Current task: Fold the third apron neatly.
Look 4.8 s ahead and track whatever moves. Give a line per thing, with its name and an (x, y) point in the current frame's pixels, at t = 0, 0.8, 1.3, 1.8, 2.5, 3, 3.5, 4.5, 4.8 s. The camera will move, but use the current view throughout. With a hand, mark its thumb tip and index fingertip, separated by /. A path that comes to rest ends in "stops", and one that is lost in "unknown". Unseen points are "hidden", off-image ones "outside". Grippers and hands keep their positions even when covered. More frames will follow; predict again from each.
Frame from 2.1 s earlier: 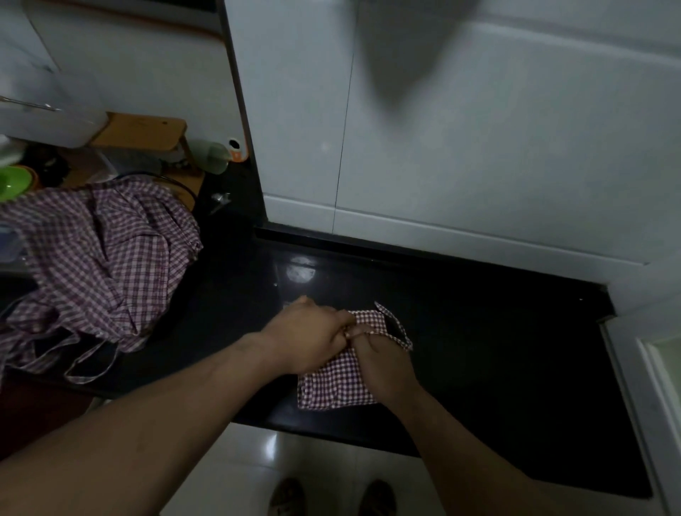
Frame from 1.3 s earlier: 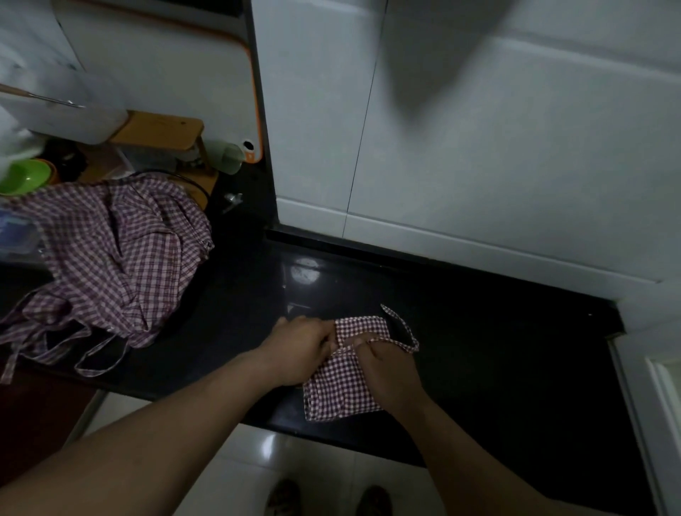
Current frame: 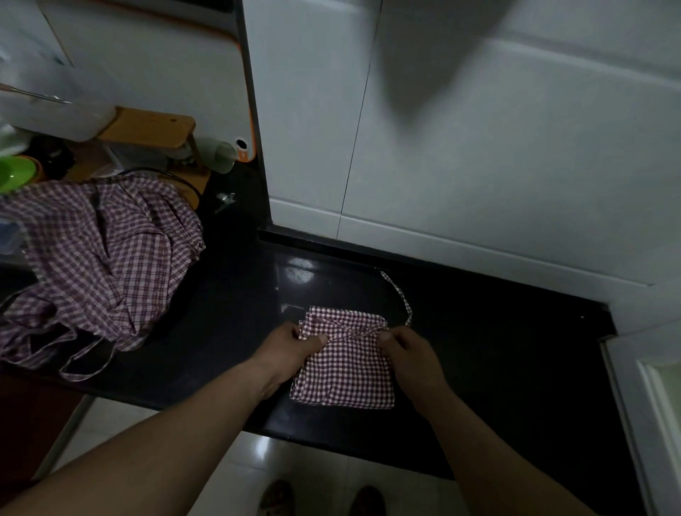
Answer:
small-check maroon gingham apron: (344, 359) (335, 359) (332, 366) (332, 367) (331, 363) (323, 361) (329, 360) (318, 367) (321, 363)
left hand: (328, 335)/(317, 334) (330, 336)/(340, 313) (328, 318)/(322, 322) (336, 344)/(320, 340) (322, 347)/(327, 345) (299, 318)/(307, 317) (243, 348)/(255, 340) (346, 294)/(345, 253) (330, 326)/(326, 320)
right hand: (384, 338)/(380, 348) (349, 305)/(350, 332) (358, 336)/(360, 343) (350, 338)/(352, 343) (346, 345)/(348, 351) (343, 348)/(347, 355) (385, 357)/(383, 364) (322, 340)/(321, 348) (325, 336)/(327, 340)

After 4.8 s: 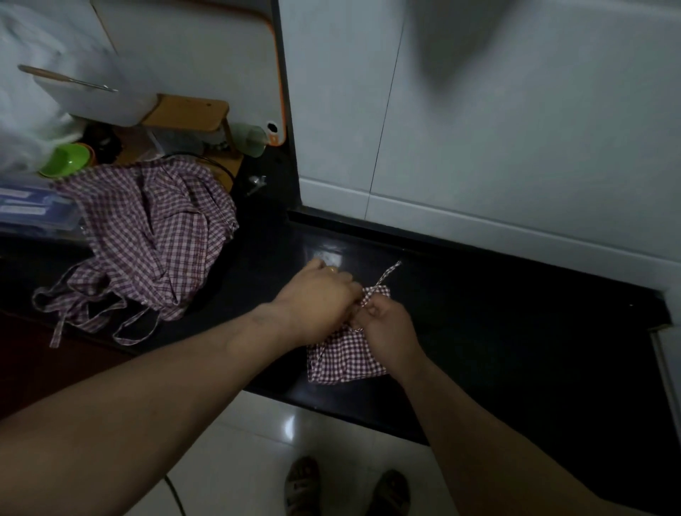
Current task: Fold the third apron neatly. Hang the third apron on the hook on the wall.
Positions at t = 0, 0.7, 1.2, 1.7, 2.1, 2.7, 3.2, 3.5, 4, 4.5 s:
small-check maroon gingham apron: (348, 338) (350, 334) (351, 334) (353, 334) (351, 337) (379, 308) (623, 240) outside hidden hidden
left hand: (358, 302)/(354, 297) (352, 324)/(348, 320) (347, 315)/(346, 315) (335, 323)/(326, 319) (325, 324)/(316, 321) (394, 269)/(391, 266) outside unknown
right hand: (352, 312)/(354, 317) (358, 318)/(354, 314) (360, 318)/(352, 313) (384, 322)/(385, 330) (378, 328)/(381, 333) (391, 283)/(387, 282) outside unknown

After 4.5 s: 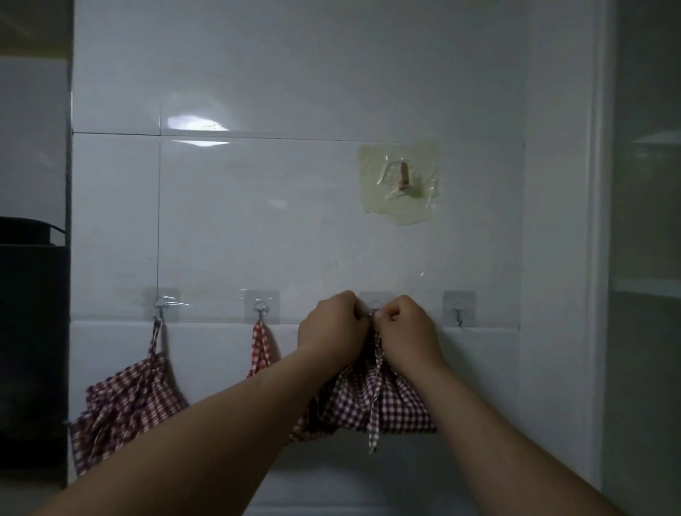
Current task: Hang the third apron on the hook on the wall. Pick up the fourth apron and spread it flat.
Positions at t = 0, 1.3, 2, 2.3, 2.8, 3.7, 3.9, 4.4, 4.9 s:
small-check maroon gingham apron: (375, 392) (390, 390) (397, 390) stops
left hand: (367, 313)/(363, 318) (375, 426)/(377, 392) (283, 417)/(271, 369) (284, 412)/(274, 365) (246, 495)/(248, 454) outside outside outside outside
right hand: (380, 311)/(381, 316) (417, 379)/(433, 378) (304, 416)/(308, 389) (296, 421)/(295, 383) (242, 503)/(236, 500) outside outside outside outside

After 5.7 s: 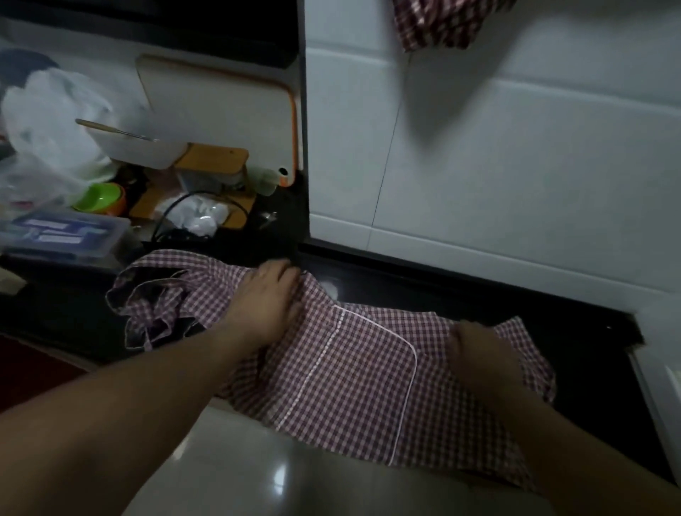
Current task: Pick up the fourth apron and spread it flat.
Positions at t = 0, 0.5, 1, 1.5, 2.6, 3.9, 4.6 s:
purple plaid apron with white piping: (362, 378) (426, 317) (566, 405) (467, 414) (379, 356) (339, 329) (352, 341)
left hand: (300, 304)/(296, 271) (336, 222)/(321, 218) (283, 326)/(303, 311) (375, 408)/(362, 377) (265, 288)/(278, 277) (238, 259)/(238, 257) (295, 339)/(310, 322)
right hand: (452, 332)/(453, 341) (545, 284)/(566, 291) (663, 450)/(644, 416) (474, 464)/(469, 429) (349, 325)/(347, 334) (325, 281)/(318, 281) (348, 359)/(345, 370)

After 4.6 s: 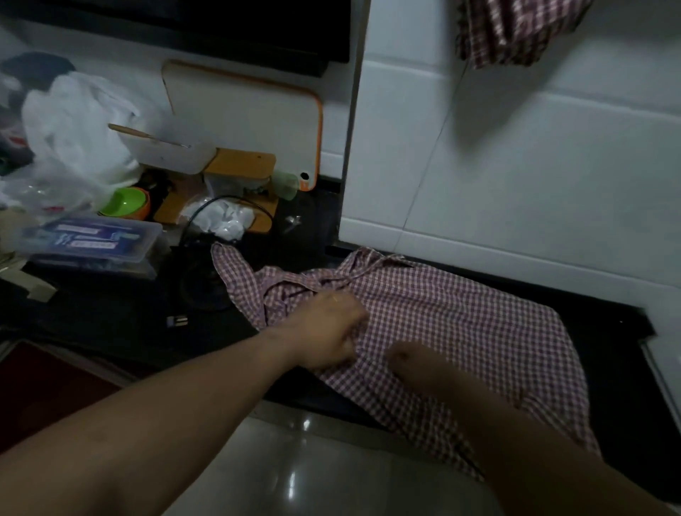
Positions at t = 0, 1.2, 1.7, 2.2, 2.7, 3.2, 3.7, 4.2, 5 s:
purple plaid apron with white piping: (426, 340) (447, 320) (412, 311) (439, 342) (460, 353) (471, 370) (486, 367) (498, 365) (473, 369)
left hand: (350, 341)/(360, 324) (454, 272)/(459, 254) (494, 380)/(482, 327) (498, 419)/(498, 365) (502, 314)/(486, 288) (528, 341)/(525, 336) (524, 337)/(511, 341) (527, 277)/(531, 265) (417, 314)/(406, 302)
right hand: (393, 360)/(389, 371) (580, 311)/(604, 315) (565, 375)/(563, 386) (608, 442)/(616, 448) (577, 414)/(568, 412) (563, 353)/(558, 352) (630, 343)/(598, 346) (626, 340)/(633, 335) (619, 433)/(628, 441)

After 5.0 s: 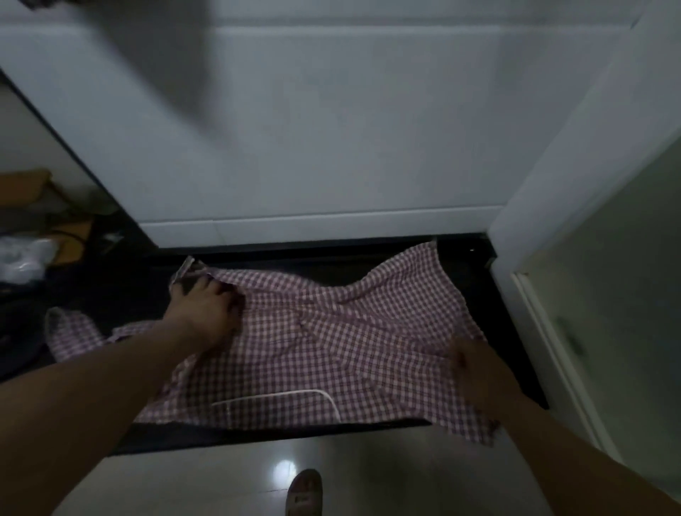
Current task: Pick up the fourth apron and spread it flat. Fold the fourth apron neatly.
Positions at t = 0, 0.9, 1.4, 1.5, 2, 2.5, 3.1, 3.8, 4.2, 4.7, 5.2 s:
purple plaid apron with white piping: (309, 346) (308, 347) (323, 313) (328, 312) (314, 335) (305, 347) (241, 338) (250, 350) (257, 349) (259, 344) (264, 345)
left hand: (242, 306)/(239, 294) (218, 332)/(226, 325) (199, 248)/(179, 264) (211, 245)/(201, 256) (236, 374)/(224, 347) (80, 394)/(75, 391) (88, 345)/(93, 340) (119, 328)/(105, 308) (156, 326)/(143, 329) (178, 350)/(174, 332) (90, 282)/(75, 270)
right hand: (454, 363)/(457, 369) (441, 377)/(454, 385) (474, 248)/(481, 250) (459, 239)/(465, 244) (414, 388)/(419, 363) (203, 377)/(204, 366) (134, 334)/(149, 365) (215, 304)/(221, 283) (222, 310)/(230, 308) (224, 331)/(221, 328) (223, 336)/(224, 334)

